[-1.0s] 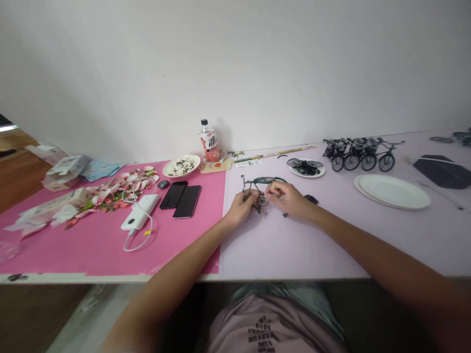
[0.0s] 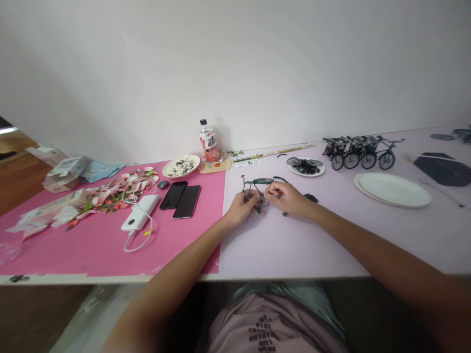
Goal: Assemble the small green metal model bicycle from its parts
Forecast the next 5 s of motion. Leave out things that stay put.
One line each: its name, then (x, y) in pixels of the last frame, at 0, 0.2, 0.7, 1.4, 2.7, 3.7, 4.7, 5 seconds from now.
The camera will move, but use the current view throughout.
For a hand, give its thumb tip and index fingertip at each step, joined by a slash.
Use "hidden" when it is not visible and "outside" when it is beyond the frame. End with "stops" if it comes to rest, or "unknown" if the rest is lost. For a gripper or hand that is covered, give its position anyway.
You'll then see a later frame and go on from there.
right hand: (265, 196)/(273, 198) (265, 196)/(273, 199) (265, 197)/(273, 200) (263, 195)/(281, 196) (263, 196)/(280, 197) (263, 200)/(278, 200) (264, 205)/(278, 203) (265, 206)/(278, 204)

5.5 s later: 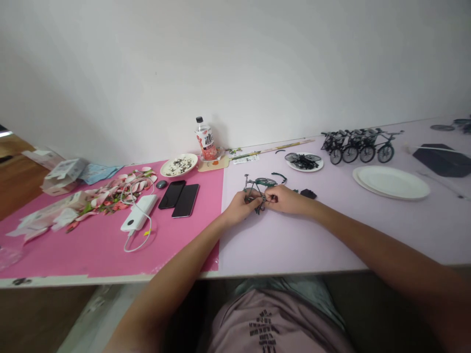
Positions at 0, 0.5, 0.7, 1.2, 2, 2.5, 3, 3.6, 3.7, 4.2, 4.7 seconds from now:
small green model bicycle: (259, 191) (259, 192) (259, 192) (258, 192) (257, 191) (251, 186) stops
small thin screwdriver: (269, 200) (269, 200) (270, 200) (269, 201) (268, 200) (269, 193) (269, 189) stops
left hand: (265, 200)/(264, 204) (265, 200)/(264, 205) (264, 200)/(264, 205) (263, 200)/(263, 206) (265, 200)/(263, 205) (259, 193)/(259, 194) stops
right hand: (264, 205)/(275, 202) (263, 205)/(275, 203) (263, 205)/(275, 203) (262, 208)/(274, 204) (263, 206)/(275, 202) (261, 195)/(274, 196) (262, 190)/(278, 192) stops

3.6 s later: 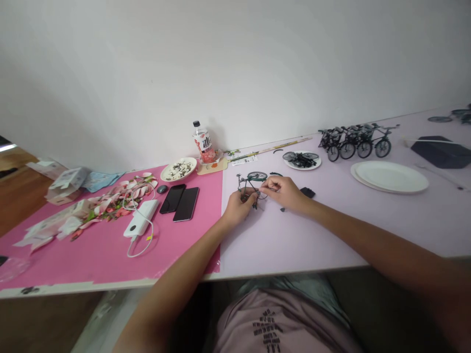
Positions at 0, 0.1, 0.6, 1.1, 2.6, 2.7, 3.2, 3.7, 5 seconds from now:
right hand: (260, 190)/(277, 190) (260, 190)/(278, 191) (260, 191)/(278, 192) (261, 190)/(278, 191) (261, 197)/(270, 198) (261, 197)/(270, 198) (261, 198)/(271, 198) (262, 198)/(271, 199) (262, 201)/(270, 201)

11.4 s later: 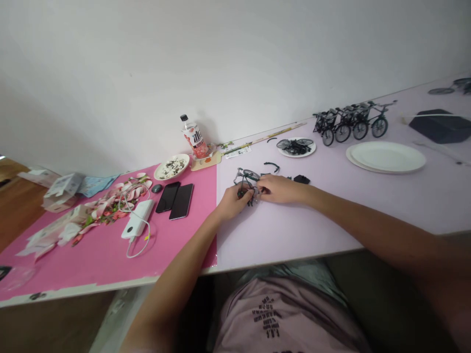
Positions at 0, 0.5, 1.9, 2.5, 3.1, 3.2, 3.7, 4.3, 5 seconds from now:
small thin screwdriver: (261, 189) (262, 189) (261, 189) (263, 173) (262, 174) (261, 175) (265, 163) (272, 155) (275, 165)
left hand: (253, 191)/(252, 194) (253, 191)/(252, 194) (253, 191)/(252, 194) (252, 190)/(251, 193) (250, 187)/(252, 193) (250, 186)/(251, 193) (253, 186)/(251, 189) (250, 181)/(249, 187) (250, 183)/(250, 186)
right hand: (259, 197)/(265, 195) (260, 197)/(265, 195) (255, 195)/(266, 195) (256, 177)/(266, 183) (257, 175)/(261, 181) (256, 177)/(259, 182) (259, 171)/(265, 171) (273, 169)/(277, 167) (275, 180)/(280, 172)

